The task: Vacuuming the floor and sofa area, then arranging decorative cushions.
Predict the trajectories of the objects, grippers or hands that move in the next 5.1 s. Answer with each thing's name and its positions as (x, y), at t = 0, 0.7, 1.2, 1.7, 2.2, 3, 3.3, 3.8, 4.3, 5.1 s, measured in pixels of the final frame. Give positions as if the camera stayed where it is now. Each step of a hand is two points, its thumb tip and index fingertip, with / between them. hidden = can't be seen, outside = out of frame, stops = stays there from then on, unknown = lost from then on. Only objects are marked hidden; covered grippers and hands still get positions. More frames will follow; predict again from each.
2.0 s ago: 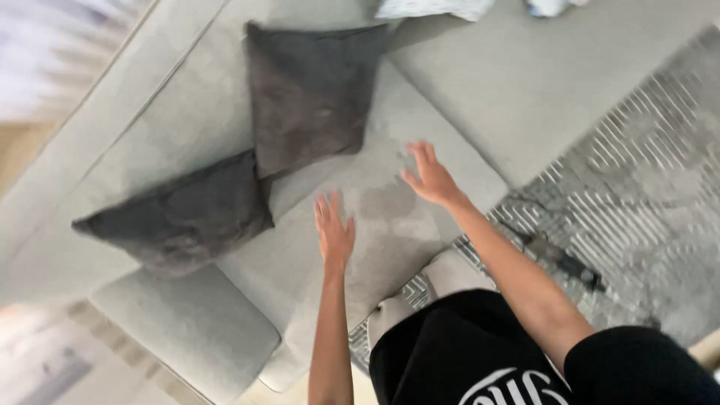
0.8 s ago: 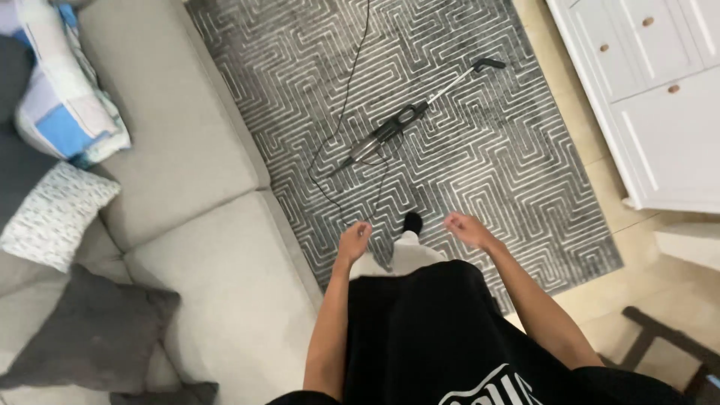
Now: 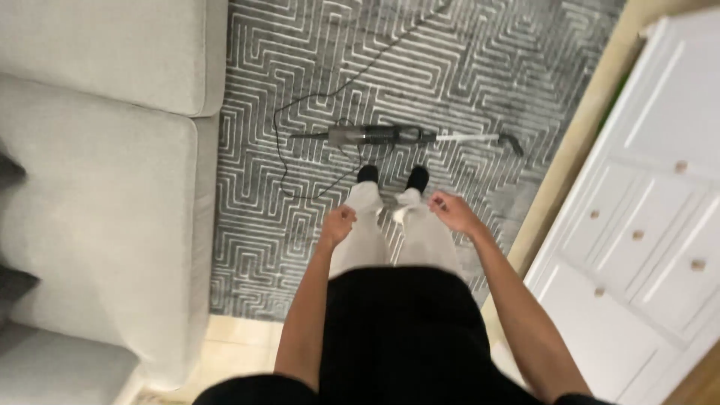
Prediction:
corded stick vacuum cleaner: (378, 135) (386, 136) (390, 139) (433, 145) (550, 175) outside outside outside outside outside
black crevice nozzle: (309, 136) (320, 139) (324, 138) (322, 107) (402, 45) outside outside outside outside hidden
left hand: (351, 214)/(352, 216) (362, 138)/(353, 154) (362, 142)/(368, 145) (406, 150)/(393, 132) (465, 48)/(478, 59) outside outside unknown
right hand: (429, 207)/(429, 205) (399, 139)/(403, 125) (404, 144)/(407, 131) (449, 171)/(445, 135) (542, 219)/(557, 169) outside outside outside outside outside

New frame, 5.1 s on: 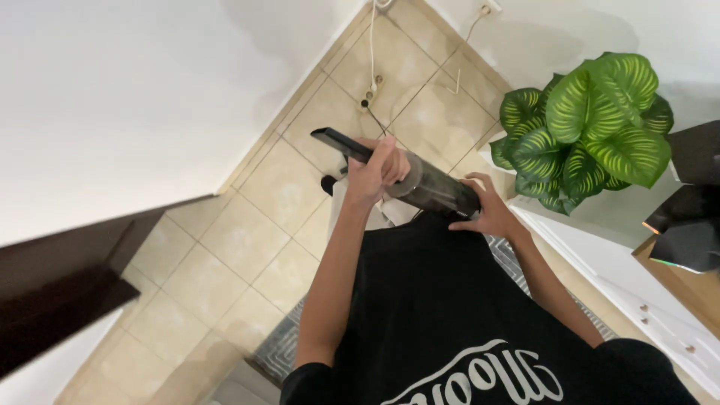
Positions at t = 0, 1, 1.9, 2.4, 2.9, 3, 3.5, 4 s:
corded stick vacuum cleaner: (448, 197) (373, 159) (391, 172) (400, 170) (393, 163) (390, 163) (387, 173) (393, 175)
black crevice nozzle: (348, 146) (263, 7) (331, 53) (333, 38) (335, 36) (327, 35) outside (289, 19)
left hand: (388, 138)/(377, 177) (341, 84)/(337, 92) (388, 122)/(377, 128) (398, 109)/(387, 112) (390, 72)/(388, 101) (384, 75)/(377, 96) (357, 76)/(346, 50) (313, 64)/(313, 67)
right hand: (453, 229)/(463, 183) (370, 194)/(397, 156) (381, 198)/(414, 160) (388, 199)/(420, 164) (378, 190)/(413, 161) (376, 188)/(412, 159) (367, 183)/(405, 155) (372, 188)/(410, 165)

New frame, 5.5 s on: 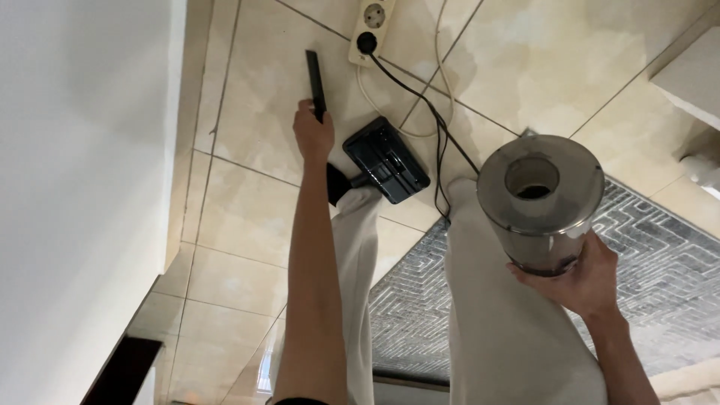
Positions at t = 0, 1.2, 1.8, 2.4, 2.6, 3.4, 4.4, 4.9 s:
corded stick vacuum cleaner: (546, 236) (599, 272) (628, 388) outside outside outside hidden hidden
black vacuum floor head: (386, 160) (402, 176) (400, 289) hidden hidden hidden hidden hidden
left hand: (329, 113)/(315, 101) (394, 175)/(370, 174) (357, 285)/(339, 253) outside unknown
right hand: (515, 267)/(561, 227) (559, 307)/(593, 277) outside/(660, 365) outside outside outside unknown

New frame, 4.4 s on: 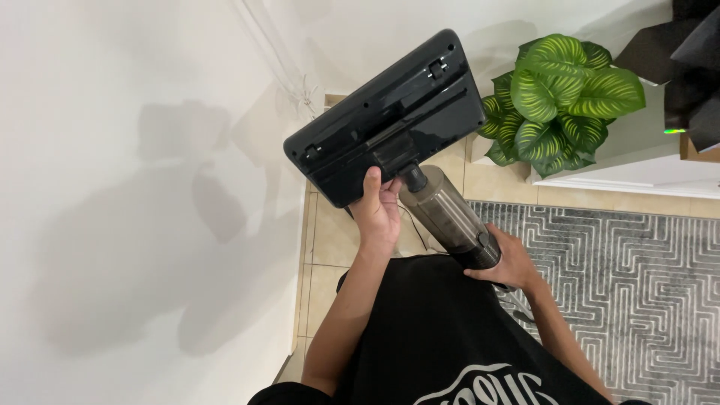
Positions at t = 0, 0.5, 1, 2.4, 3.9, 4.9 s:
corded stick vacuum cleaner: (472, 245) (470, 243) (476, 245) (497, 253) (467, 223) (430, 219)
black vacuum floor head: (385, 118) (381, 118) (394, 130) (428, 146) (383, 129) (347, 123)
left hand: (374, 171)/(366, 154) (380, 178)/(360, 157) (360, 177)/(364, 157) (432, 130)/(415, 114) (374, 195)/(375, 193) (365, 171)/(389, 170)
right hand: (468, 273)/(483, 224) (465, 272)/(482, 219) (471, 272)/(484, 218) (493, 281)/(499, 228) (465, 244)/(494, 210) outside

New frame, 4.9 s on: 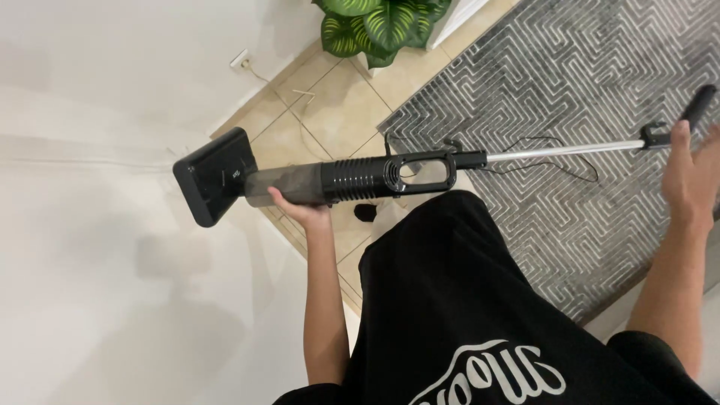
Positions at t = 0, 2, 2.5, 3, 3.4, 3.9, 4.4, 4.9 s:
corded stick vacuum cleaner: (354, 180) (409, 215) (407, 229) (444, 213) (463, 235) (472, 236) (460, 249) (474, 252)
black vacuum floor head: (214, 175) (378, 133) (404, 162) (436, 111) (482, 87) (530, 212) (535, 230) (555, 226)
left hand: (271, 193)/(292, 171) (397, 164)/(396, 182) (410, 185)/(407, 199) (414, 156)/(441, 165) (463, 197)/(481, 186) (466, 252)/(496, 193) (470, 219)/(494, 198) (499, 250)/(517, 228)

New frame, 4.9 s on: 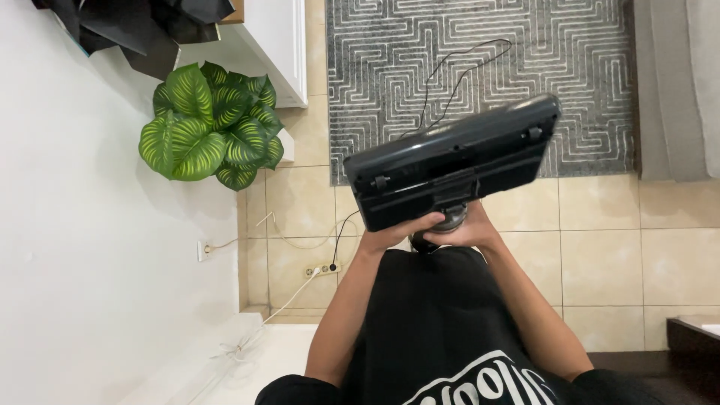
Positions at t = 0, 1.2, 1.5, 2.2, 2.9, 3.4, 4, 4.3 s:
corded stick vacuum cleaner: (439, 227) hidden hidden hidden hidden hidden (401, 178) (395, 184)
black vacuum floor head: (452, 164) (379, 147) (385, 154) (425, 159) (399, 159) (373, 163) (319, 177) (314, 178)
left hand: (438, 219)/(433, 192) (426, 175)/(408, 167) (432, 182)/(421, 177) (433, 197)/(424, 180) (419, 198)/(411, 184) (396, 190)/(388, 181) (352, 205)/(344, 197) (346, 198)/(337, 195)
right hand: (427, 238)/(433, 195) (423, 176)/(412, 158) (420, 178)/(414, 158) (421, 227)/(408, 194) (404, 196)/(405, 183) (415, 177)/(398, 166) (374, 189)/(406, 158) (371, 198)/(399, 165)

